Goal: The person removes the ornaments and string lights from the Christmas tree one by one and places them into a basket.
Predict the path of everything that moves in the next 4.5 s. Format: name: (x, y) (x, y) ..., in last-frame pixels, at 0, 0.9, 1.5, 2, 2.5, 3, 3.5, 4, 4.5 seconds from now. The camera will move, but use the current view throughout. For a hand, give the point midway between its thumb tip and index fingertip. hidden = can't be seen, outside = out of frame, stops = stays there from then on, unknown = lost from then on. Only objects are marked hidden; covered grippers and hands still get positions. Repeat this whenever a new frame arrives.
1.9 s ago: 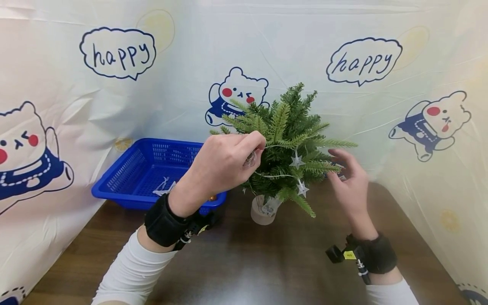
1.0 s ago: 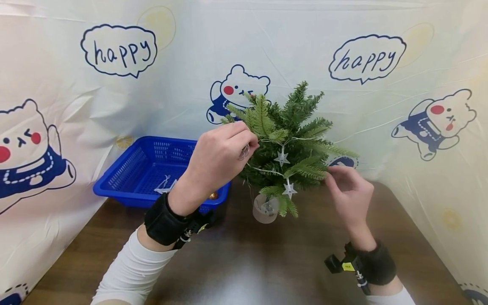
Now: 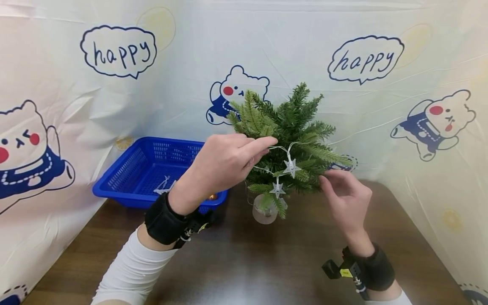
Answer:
star string lights: (278, 164) (273, 163) (268, 162) (267, 160) (268, 155) (268, 153) (269, 155) (271, 155) (276, 153)
left hand: (264, 146) (268, 152) (266, 146) (272, 146) (282, 143) (276, 141) (275, 146) (272, 141) (266, 141)
right hand: (318, 176) (315, 179) (310, 183) (313, 183) (339, 171) (323, 171) (320, 172) (321, 176) (318, 184)

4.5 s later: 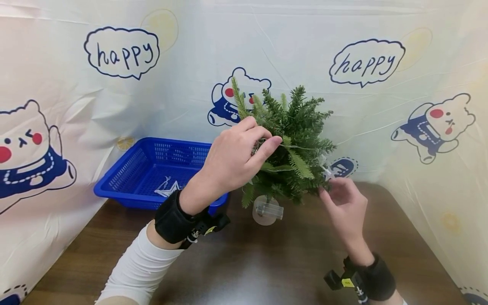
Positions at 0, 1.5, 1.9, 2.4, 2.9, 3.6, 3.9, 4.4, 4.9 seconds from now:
star string lights: (278, 154) (282, 160) (285, 161) (285, 161) (288, 159) (288, 161) (289, 167) stops
left hand: (267, 142) (272, 150) (275, 154) (275, 153) (274, 145) (260, 133) (267, 146) (270, 166) (275, 171)

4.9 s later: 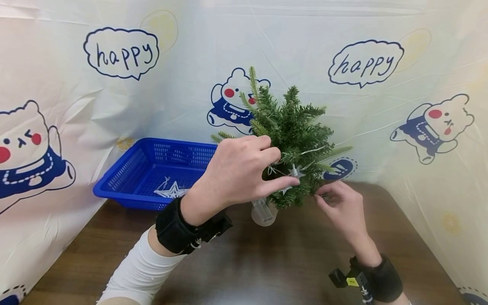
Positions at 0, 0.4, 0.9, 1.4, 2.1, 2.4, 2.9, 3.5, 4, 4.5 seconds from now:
star string lights: (287, 172) (290, 172) (288, 171) (295, 172) (298, 169) (296, 170) (292, 169) stops
left hand: (272, 172) (277, 161) (274, 162) (282, 162) (288, 153) (285, 158) (276, 153) (280, 155) (273, 156) (285, 152)
right hand: (312, 195) (309, 198) (302, 206) (322, 195) (335, 161) (337, 167) (334, 181) (322, 188) (317, 190) (309, 196)

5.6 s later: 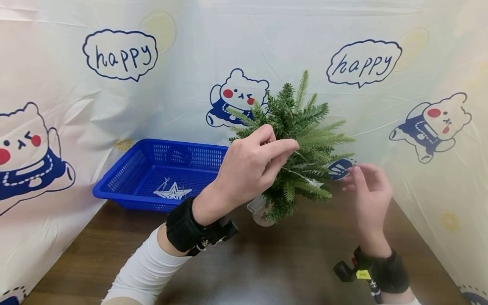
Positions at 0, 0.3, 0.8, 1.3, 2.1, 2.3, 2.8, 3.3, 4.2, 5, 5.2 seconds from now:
star string lights: (293, 170) (295, 173) (292, 171) (290, 176) (285, 179) (281, 176) (275, 176) (278, 178) (288, 180) (274, 180) (275, 182)
left hand: (288, 151) (286, 164) (280, 160) (288, 157) (286, 160) (280, 155) (267, 152) (279, 161) (276, 167) (272, 176) (272, 175)
right hand: (347, 167) (335, 157) (333, 158) (336, 169) (333, 178) (331, 181) (329, 182) (325, 186) (310, 195) (338, 181) (339, 167)

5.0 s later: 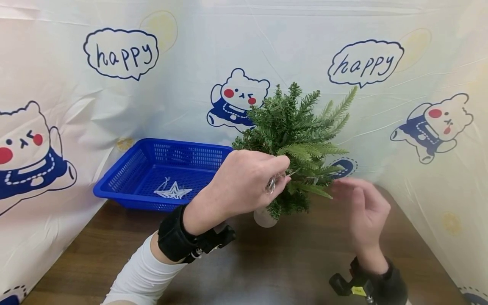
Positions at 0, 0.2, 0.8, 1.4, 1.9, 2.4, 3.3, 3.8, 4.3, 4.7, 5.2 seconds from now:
left hand: (274, 177) (274, 176) (280, 172) (285, 187) (268, 167) (256, 163) (255, 167) (255, 177) (259, 174) (263, 169) (269, 166)
right hand: (339, 182) (340, 168) (321, 152) (319, 155) (322, 164) (322, 171) (318, 178) (322, 175) (359, 168) (341, 168) (324, 175)

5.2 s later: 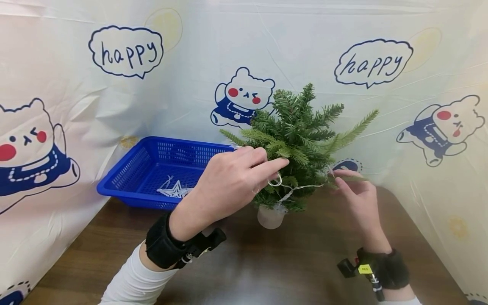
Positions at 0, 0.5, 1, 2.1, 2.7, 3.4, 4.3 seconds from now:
left hand: (274, 167) (268, 186) (262, 181) (272, 173) (259, 182) (270, 182) (265, 197)
right hand: (329, 176) (332, 182) (330, 189) (325, 194) (321, 196) (318, 206) (343, 168)

